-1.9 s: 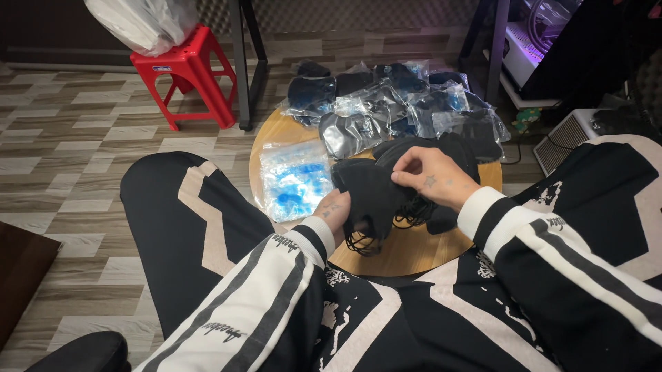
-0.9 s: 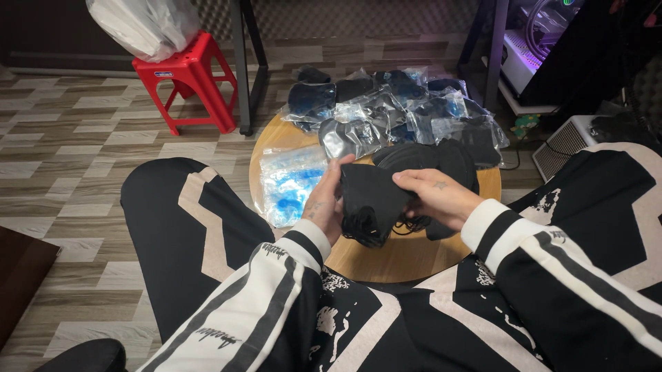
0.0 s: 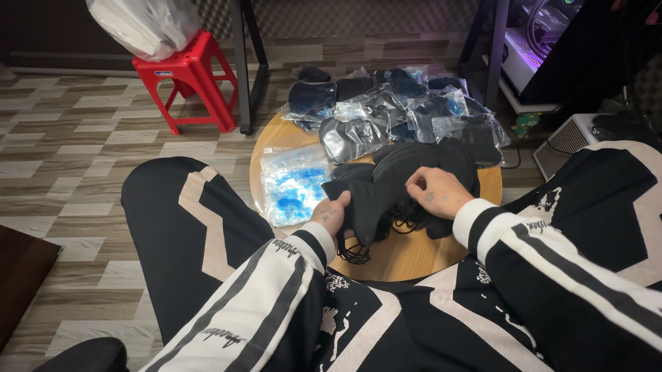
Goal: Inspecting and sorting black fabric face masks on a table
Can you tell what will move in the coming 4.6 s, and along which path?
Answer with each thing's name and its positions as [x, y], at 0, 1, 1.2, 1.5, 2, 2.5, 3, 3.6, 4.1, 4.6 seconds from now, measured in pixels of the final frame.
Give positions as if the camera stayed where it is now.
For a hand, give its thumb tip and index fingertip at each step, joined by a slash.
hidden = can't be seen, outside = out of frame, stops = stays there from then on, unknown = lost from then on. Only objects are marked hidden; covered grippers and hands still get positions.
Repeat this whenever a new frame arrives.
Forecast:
stack of black face masks: [361, 204] [363, 204] [363, 204] [359, 202] [353, 196] [367, 206] [375, 206] [379, 204] [362, 205] [363, 205]
black fabric face mask: [405, 170] [405, 170] [409, 174] [407, 175] [379, 205] [379, 201] [379, 202] hidden hidden hidden
left hand: [354, 188]/[345, 200] [354, 189]/[346, 200] [355, 188]/[347, 200] [349, 186]/[340, 198] [355, 183]/[348, 192] [369, 176]/[369, 193] [357, 166]/[358, 184] [341, 160]/[363, 160] [357, 184]/[348, 197] [356, 187]/[349, 200]
right hand: [409, 187]/[408, 185] [427, 174]/[430, 165] [430, 167]/[431, 159] [428, 156]/[425, 151] [405, 188]/[399, 190] [401, 190]/[406, 190] [396, 187]/[392, 196] [392, 178]/[383, 190] [400, 186]/[402, 189] [412, 189]/[412, 180]

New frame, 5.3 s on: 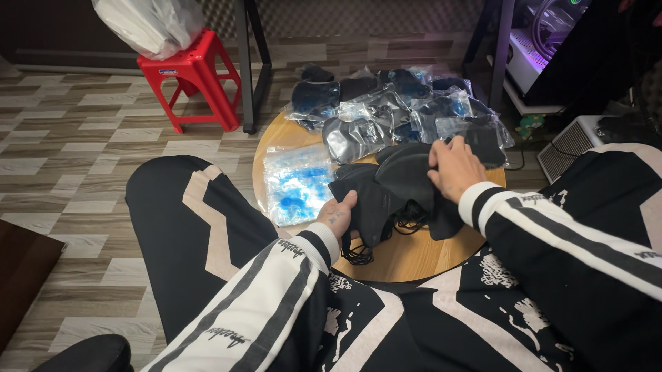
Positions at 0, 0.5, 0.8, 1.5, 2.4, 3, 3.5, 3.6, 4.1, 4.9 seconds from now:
stack of black face masks: [365, 204] [361, 202] [353, 200] [367, 207] [379, 199] [362, 202] [363, 203] [363, 204] [362, 201] [357, 201]
black fabric face mask: [408, 173] [410, 173] [417, 177] [376, 197] hidden hidden hidden hidden hidden hidden
black fabric face mask: hidden hidden hidden hidden hidden hidden [403, 169] [403, 169] [411, 169] [399, 197]
left hand: [358, 188]/[351, 200] [347, 190]/[342, 200] [341, 184]/[336, 195] [366, 169]/[370, 190] [341, 159]/[357, 154] [352, 185]/[349, 198] [349, 189]/[344, 200] [349, 189]/[344, 200] [348, 190]/[343, 201] [347, 184]/[343, 192]
right hand: [429, 175]/[434, 166] [435, 157]/[431, 152] [442, 158]/[438, 159] [405, 191]/[408, 191] [401, 175]/[393, 187] [402, 175]/[404, 177] [414, 181]/[410, 176] [415, 177]/[414, 171] [436, 152]/[436, 150] [421, 173]/[417, 174]

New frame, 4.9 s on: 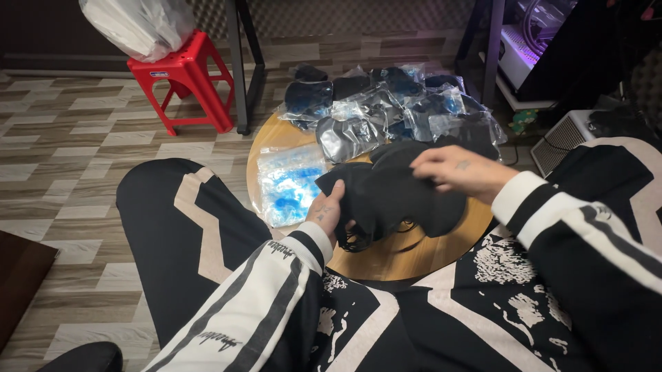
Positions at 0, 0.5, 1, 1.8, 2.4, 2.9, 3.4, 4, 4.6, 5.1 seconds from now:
stack of black face masks: [352, 198] [361, 210] [370, 203] [371, 196] [356, 200] [358, 201] [357, 200] [349, 198] [361, 209] [363, 211]
black fabric face mask: [393, 193] [371, 195] [374, 197] hidden hidden hidden hidden hidden hidden hidden
black fabric face mask: hidden hidden hidden hidden [397, 166] [397, 166] [405, 169] [416, 177] [379, 197] [370, 196]
left hand: [341, 181]/[338, 190] [368, 176]/[364, 185] [353, 164]/[356, 187] [335, 152]/[356, 161] [342, 186]/[338, 198] [345, 184]/[341, 196] [342, 185]/[338, 197] [337, 182]/[332, 195] [365, 179]/[360, 187] [365, 179]/[358, 183]
right hand: [415, 169]/[411, 170] [398, 179]/[402, 179] [395, 179]/[396, 182] [390, 172]/[383, 185] [408, 184]/[409, 180] [406, 180]/[404, 171] [428, 153]/[425, 146] [440, 155]/[438, 154] [401, 182]/[403, 179] [388, 184]/[392, 179]

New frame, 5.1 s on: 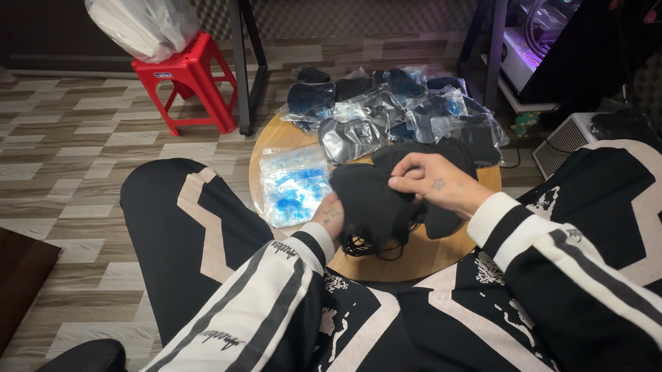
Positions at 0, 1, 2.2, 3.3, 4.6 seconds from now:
stack of black face masks: [364, 211] [374, 200] [360, 200] [348, 196] [370, 209]
black fabric face mask: hidden hidden [399, 169] [424, 199] [382, 202]
left hand: [366, 179]/[359, 183] [331, 153]/[360, 152] [349, 181]/[342, 194] [334, 178]/[326, 189] [365, 163]/[364, 187]
right hand: [389, 184]/[393, 179] [394, 177]/[387, 189] [411, 184]/[410, 174] [439, 176]/[442, 181] [399, 184]/[405, 181]

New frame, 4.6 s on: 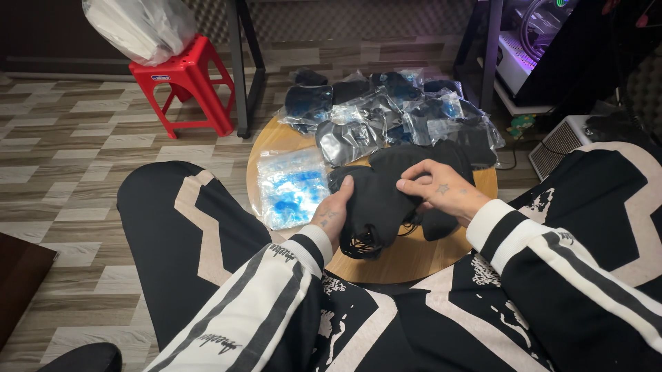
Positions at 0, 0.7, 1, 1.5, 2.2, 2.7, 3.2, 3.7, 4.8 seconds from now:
stack of black face masks: [367, 209] [373, 203] [373, 203] [357, 202] [358, 201] [357, 202] [349, 201] [360, 210] [369, 197]
black fabric face mask: hidden hidden hidden [398, 171] [398, 171] [400, 171] [406, 190] [369, 198] hidden
left hand: [362, 163]/[362, 187] [334, 156]/[360, 156] [336, 155]/[360, 159] [351, 185]/[340, 195] [349, 185]/[340, 195] [343, 185]/[335, 194] [342, 183]/[333, 193] [366, 180]/[359, 189] [328, 155]/[356, 154]
right hand: [396, 183]/[402, 181] [391, 177]/[385, 193] [388, 177]/[386, 192] [403, 190]/[405, 190] [415, 174]/[419, 165] [424, 151]/[423, 147] [419, 174]/[420, 173] [392, 185]/[395, 183] [389, 178]/[382, 190]

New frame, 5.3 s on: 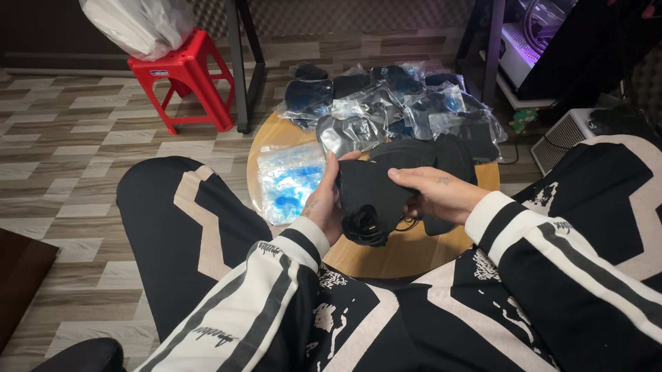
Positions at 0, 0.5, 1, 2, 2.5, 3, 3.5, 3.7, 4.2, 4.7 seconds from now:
stack of black face masks: [370, 197] [374, 205] [359, 198] [359, 198] [349, 196] [362, 207] [369, 206] [374, 202] [375, 194] [378, 196]
black fabric face mask: hidden hidden [397, 163] [399, 167] [415, 167] [370, 192] [377, 194] [377, 195] hidden hidden
left hand: [329, 149]/[360, 152] [366, 176]/[362, 185] [343, 181]/[337, 187] [346, 179]/[335, 189] [334, 176]/[324, 184] [361, 173]/[353, 178] [347, 146]/[360, 175] [355, 151]/[357, 174] [336, 151]/[357, 150] [356, 167]/[355, 167]
right hand: [389, 173]/[379, 186] [388, 179]/[387, 189] [407, 181]/[410, 181] [425, 156]/[426, 147] [443, 137]/[441, 137] [393, 177]/[395, 171] [397, 177]/[400, 174] [395, 173]/[398, 170] [392, 166]/[385, 180] [383, 162]/[385, 172]

